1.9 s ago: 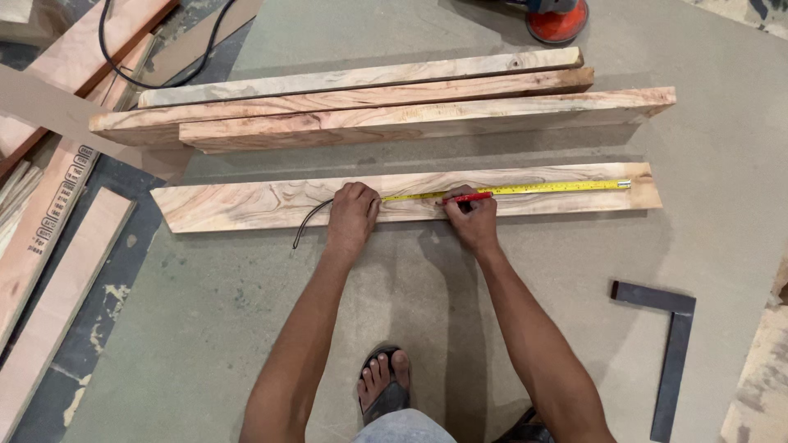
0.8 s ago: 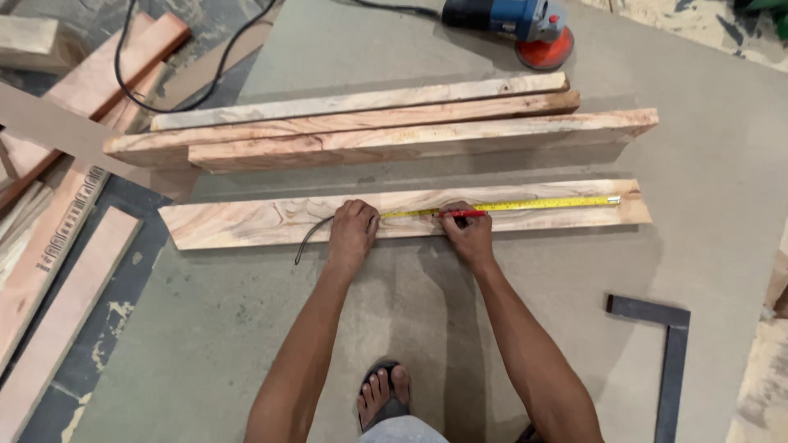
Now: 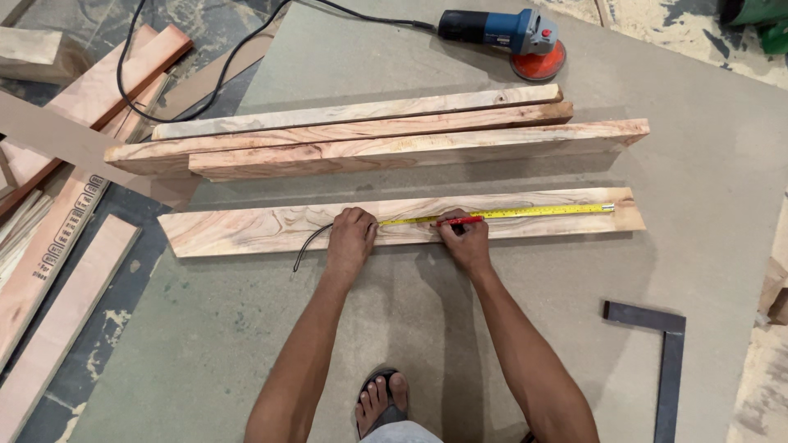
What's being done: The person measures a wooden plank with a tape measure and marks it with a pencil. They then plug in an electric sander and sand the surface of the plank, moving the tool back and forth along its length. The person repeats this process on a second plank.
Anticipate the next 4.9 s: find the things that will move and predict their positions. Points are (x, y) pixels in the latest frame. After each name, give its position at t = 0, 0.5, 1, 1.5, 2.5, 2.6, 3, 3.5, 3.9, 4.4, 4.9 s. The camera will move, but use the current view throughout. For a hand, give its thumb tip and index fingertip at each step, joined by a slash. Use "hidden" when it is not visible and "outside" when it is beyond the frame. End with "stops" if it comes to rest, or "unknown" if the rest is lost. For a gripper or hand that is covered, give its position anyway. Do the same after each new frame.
yellow tape measure: (362, 224) (363, 226) (366, 224) (366, 227) (371, 223) (371, 223) (367, 224) (395, 254) (412, 234) (513, 227) (531, 229)
red pencil: (462, 220) (462, 224) (466, 222) (472, 222) (532, 211) (533, 210) (518, 212) (447, 241) (426, 233) (514, 223) (536, 227)
left hand: (377, 225)/(375, 222) (376, 227)/(375, 223) (380, 227)/(378, 223) (381, 228)/(379, 225) (383, 223)/(381, 219) (383, 223)/(381, 219) (388, 224)/(383, 218) (384, 219)/(385, 224) (378, 220)/(386, 227) (373, 230)/(389, 239) (399, 246)/(400, 231)
right hand: (442, 223)/(440, 222) (442, 227)/(441, 224) (447, 229)/(445, 227) (451, 229)/(449, 228) (525, 208)/(522, 198) (525, 205)/(523, 198) (509, 208)/(509, 200) (429, 235)/(435, 211) (411, 231)/(405, 221) (493, 228)/(508, 218) (513, 228)/(530, 221)

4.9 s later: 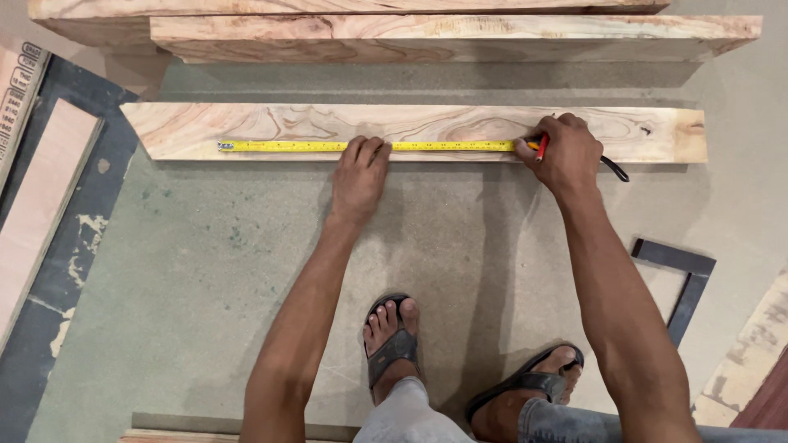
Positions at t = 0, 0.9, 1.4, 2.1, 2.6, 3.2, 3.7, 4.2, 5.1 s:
yellow tape measure: (537, 146) (495, 146) (495, 148) (494, 147) (495, 136) (474, 113) stops
red pencil: (543, 144) (500, 143) (496, 145) (493, 139) (498, 124) (400, 92) (201, 106) (206, 110) (303, 82)
left hand: (386, 161)/(388, 143) (388, 159)/(389, 149) (388, 158)/(389, 150) (390, 159)/(391, 148) (397, 161)/(391, 140) (400, 148)/(394, 132) (399, 150)/(392, 122) (399, 148)/(394, 123) (408, 150)/(410, 130)
right hand: (517, 143)/(536, 137) (475, 144)/(495, 139) (474, 145)/(494, 140) (475, 143)/(492, 136) (475, 138)/(500, 117) (376, 78)/(366, 76) (200, 122)/(212, 120) (209, 125)/(230, 124) (291, 84)/(283, 76)

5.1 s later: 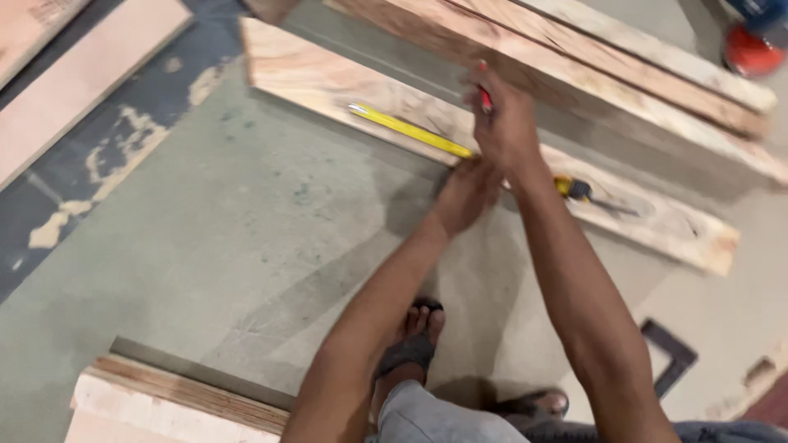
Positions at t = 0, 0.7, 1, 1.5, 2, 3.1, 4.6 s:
yellow tape measure: (571, 188) (538, 195) (536, 194) (432, 212) (445, 211) (375, 221) hidden
red pencil: (485, 97) (556, 186) (561, 192) (485, 218) (499, 214) hidden hidden
left hand: (496, 188)/(504, 172) (487, 214)/(505, 187) (519, 217)/(513, 194) (438, 220)/(425, 195) (453, 212)/(441, 197) (423, 208)/(414, 177) outside
right hand: (472, 92)/(466, 81) (527, 192)/(548, 186) (532, 187)/(536, 180) (475, 225)/(487, 201) (491, 204)/(483, 204) (479, 185)/(475, 179) outside

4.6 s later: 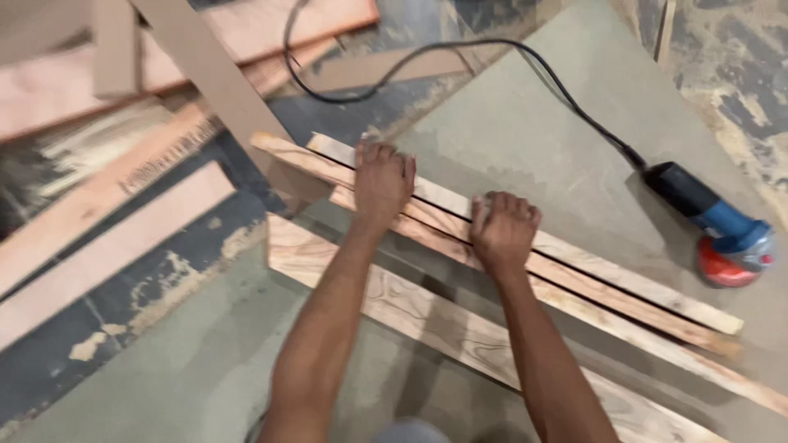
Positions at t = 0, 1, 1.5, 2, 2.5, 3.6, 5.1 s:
black power cord with plug: (339, 98) outside outside (318, 61) (272, 46) (248, 112) (375, 220)
white socket with red wire: hidden hidden hidden outside outside outside (319, 116)
left hand: (417, 162)/(407, 160) outside outside (341, 60)/(328, 60) (285, 45)/(291, 54) (275, 127)/(277, 133) (407, 218)/(394, 207)
right hand: (476, 201)/(487, 199) (526, 123)/(564, 104) (510, 156)/(537, 136) (553, 149)/(585, 149) outside outside (268, 141)/(278, 123)

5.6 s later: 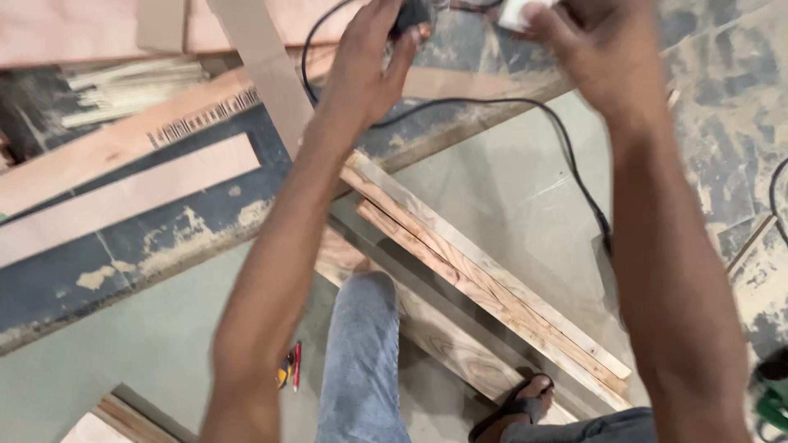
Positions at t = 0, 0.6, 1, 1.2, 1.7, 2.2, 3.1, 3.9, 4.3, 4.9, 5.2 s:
bundle of three wooden planks: (486, 278) (486, 278) (486, 278) (486, 278) (486, 278) (486, 278) (486, 278) (486, 278) (533, 359) (637, 325) (621, 320)
blue electric sander with orange disc: (631, 282) (631, 282) (631, 282) (631, 282) (631, 282) (631, 282) (628, 312) (601, 265) stops
black power cord with plug: (412, 17) (432, 128) (431, 150) (432, 150) (366, 70) (497, 108) stops
white socket with red wire: (522, 12) (453, 135) (450, 159) (445, 157) outside hidden hidden hidden hidden hidden hidden
left hand: (414, 39)/(412, 7) (427, 149)/(429, 120) (427, 164)/(431, 139) (433, 164)/(437, 135) (385, 62)/(388, 46) (471, 306)/(522, 267) (528, 338)/(560, 303) (530, 293)/(577, 267) (507, 294)/(554, 276) (624, 258)/(668, 259) (586, 247)/(630, 246)
right hand: (530, 32)/(530, 34) (461, 141)/(466, 142) (458, 156)/(462, 159) (454, 155)/(453, 152) (522, 200)/(534, 195) (549, 389)/(580, 358) (608, 330)/(646, 320) (571, 394)/(619, 364) (571, 425)/(597, 399) (617, 401)/(663, 388) (601, 383)/(644, 367)

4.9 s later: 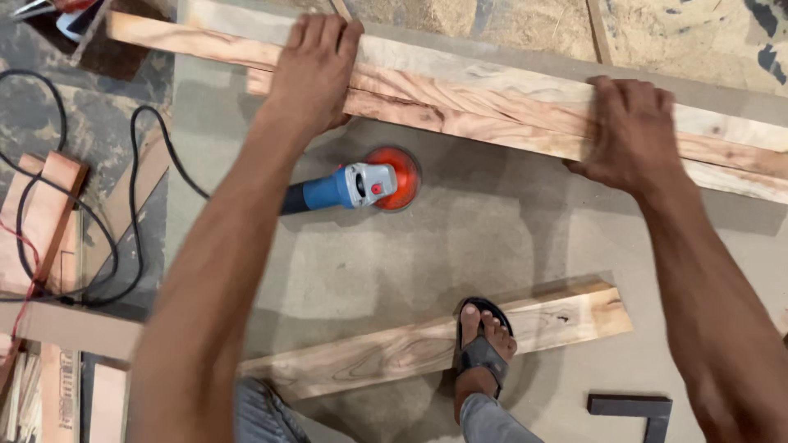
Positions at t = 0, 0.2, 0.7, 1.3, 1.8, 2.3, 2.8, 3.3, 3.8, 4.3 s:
wooden plank with angled end: (400, 351) (400, 351) (400, 351) (400, 351) (392, 288) (386, 312) (286, 343) (313, 397) stops
bundle of three wooden planks: (468, 98) (463, 102) (443, 110) (655, 159) (655, 159) (655, 159) (655, 159) (655, 159) hidden hidden
blue electric sander with orange disc: (330, 191) (330, 191) (330, 191) (330, 191) (330, 191) (303, 137) (174, 275) (482, 334) (655, 327) (542, 268)
left hand: (342, 99)/(350, 30) (333, 121)/(344, 51) (312, 132)/(322, 55) (394, 272)/(384, 232) (358, 215)/(349, 197) (287, 152)/(278, 110) (195, 302)/(189, 295) (452, 398)/(412, 350) (600, 385)/(550, 340) (532, 331)/(479, 305)
right hand: (573, 171)/(594, 86) (545, 166)/(558, 83) (537, 163)/(548, 82) (539, 224)/(567, 178) (469, 275)/(477, 253) (433, 340)/(419, 273) (340, 371)/(332, 305) (446, 336)/(446, 306) (712, 337)/(640, 285) (594, 251)/(522, 240)

